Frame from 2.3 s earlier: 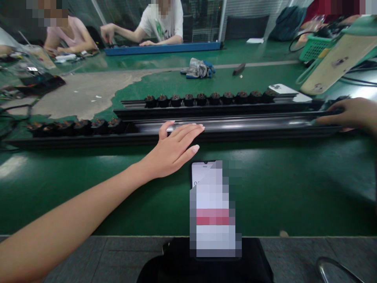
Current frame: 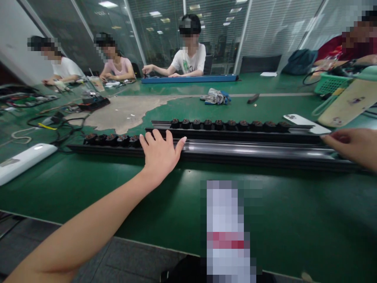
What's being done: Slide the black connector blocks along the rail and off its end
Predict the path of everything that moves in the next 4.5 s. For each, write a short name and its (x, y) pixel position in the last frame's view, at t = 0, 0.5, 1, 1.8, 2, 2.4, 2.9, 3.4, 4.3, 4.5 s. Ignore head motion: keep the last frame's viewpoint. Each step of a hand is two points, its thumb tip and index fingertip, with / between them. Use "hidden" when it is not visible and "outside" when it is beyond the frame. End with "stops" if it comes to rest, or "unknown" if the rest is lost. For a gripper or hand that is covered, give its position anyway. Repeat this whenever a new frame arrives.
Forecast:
left hand: (187, 139)/(174, 132) (186, 139)/(169, 139) (183, 141)/(167, 142) (182, 140)/(170, 141) (183, 140)/(170, 139) (182, 140)/(172, 138) (181, 140)/(172, 140) (181, 141)/(169, 139) (184, 140)/(175, 141) (185, 140)/(176, 141)

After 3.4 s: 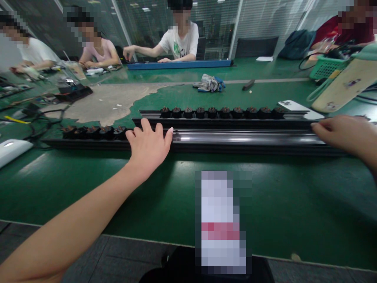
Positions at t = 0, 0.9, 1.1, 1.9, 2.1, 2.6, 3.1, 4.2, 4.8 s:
black connector block: hidden hidden hidden hidden (168, 131) (177, 133) (184, 133) (193, 134) (195, 133)
left hand: (170, 131)/(158, 130) (173, 130)/(164, 132) (174, 130)/(166, 132) (174, 130)/(171, 125) (176, 131)/(172, 126) (182, 133)/(176, 128) (191, 136)/(183, 127) (194, 143)/(193, 134) (191, 142)/(194, 136)

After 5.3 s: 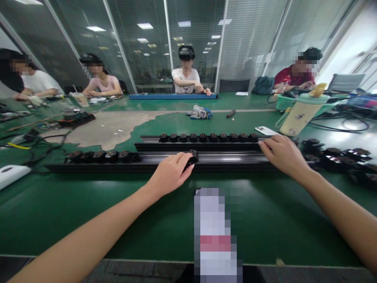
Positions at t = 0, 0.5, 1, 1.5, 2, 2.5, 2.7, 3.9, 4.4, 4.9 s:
black connector block: (193, 156) (194, 158) (201, 158) (203, 159) (211, 158) (216, 158) (219, 158) (223, 156) (227, 157) (228, 156)
left hand: (192, 167)/(192, 159) (193, 168)/(193, 160) (195, 169)/(200, 160) (196, 171)/(205, 160) (198, 171)/(211, 160) (198, 171)/(213, 163) (197, 172)/(215, 165) (198, 168)/(200, 159) (198, 169)/(198, 162) (199, 170)/(197, 163)
right hand: (260, 145)/(263, 148) (239, 161)/(231, 148) (229, 170)/(221, 155) (228, 171)/(219, 155) (229, 171)/(219, 156) (228, 171)/(220, 153) (226, 171)/(218, 151) (225, 172)/(216, 157) (227, 169)/(218, 156) (229, 167)/(221, 156)

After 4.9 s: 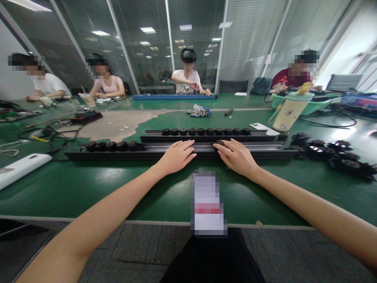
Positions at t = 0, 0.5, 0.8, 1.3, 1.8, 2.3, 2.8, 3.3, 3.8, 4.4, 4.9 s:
black connector block: (220, 145) (222, 144) (223, 145) (225, 144) (225, 145) (227, 144) (230, 143) (231, 145) (234, 146) (238, 145) (240, 144)
right hand: (221, 154)/(215, 145) (223, 152)/(218, 146) (225, 151)/(219, 146) (224, 151)/(221, 147) (225, 151)/(220, 146) (224, 148)/(220, 138) (229, 147)/(226, 139) (230, 147)/(226, 141) (231, 147)/(225, 141) (236, 145)/(231, 141) (232, 144)/(237, 143)

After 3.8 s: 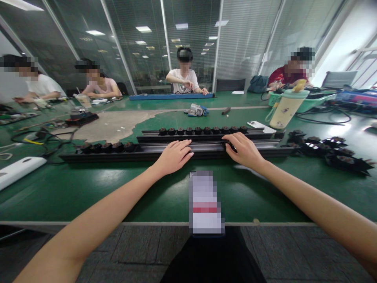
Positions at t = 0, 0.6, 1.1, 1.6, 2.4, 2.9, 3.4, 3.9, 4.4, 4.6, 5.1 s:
black connector block: (231, 145) (235, 144) (237, 143) (239, 142) (244, 141) (247, 140) (248, 141) (251, 140) (254, 140) (255, 140) (260, 139)
right hand: (228, 146)/(222, 140) (233, 144)/(228, 140) (229, 143)/(234, 142) (232, 143)/(236, 143) (238, 142)/(241, 143) (241, 141)/(246, 143) (239, 141)/(245, 141) (244, 140)/(249, 140) (247, 140)/(251, 141) (247, 140)/(252, 141) (253, 139)/(258, 140)

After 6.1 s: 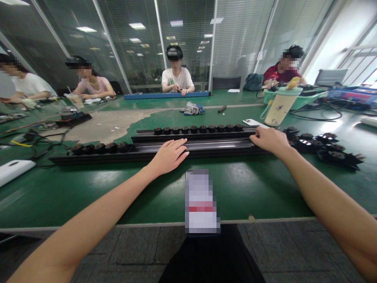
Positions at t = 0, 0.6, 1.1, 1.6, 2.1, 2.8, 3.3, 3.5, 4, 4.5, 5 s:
black connector block: (259, 136) (260, 136) (262, 135) (266, 134) (269, 134) (273, 133) (273, 133) (273, 134) (273, 135) (275, 133) (275, 132)
right hand: (252, 136)/(257, 137) (252, 136)/(257, 138) (255, 136)/(260, 137) (258, 135)/(264, 131) (260, 134)/(267, 132) (264, 134)/(271, 130) (264, 134)/(272, 130) (264, 134)/(271, 135) (266, 134)/(270, 138) (265, 133)/(275, 137) (265, 134)/(279, 137)

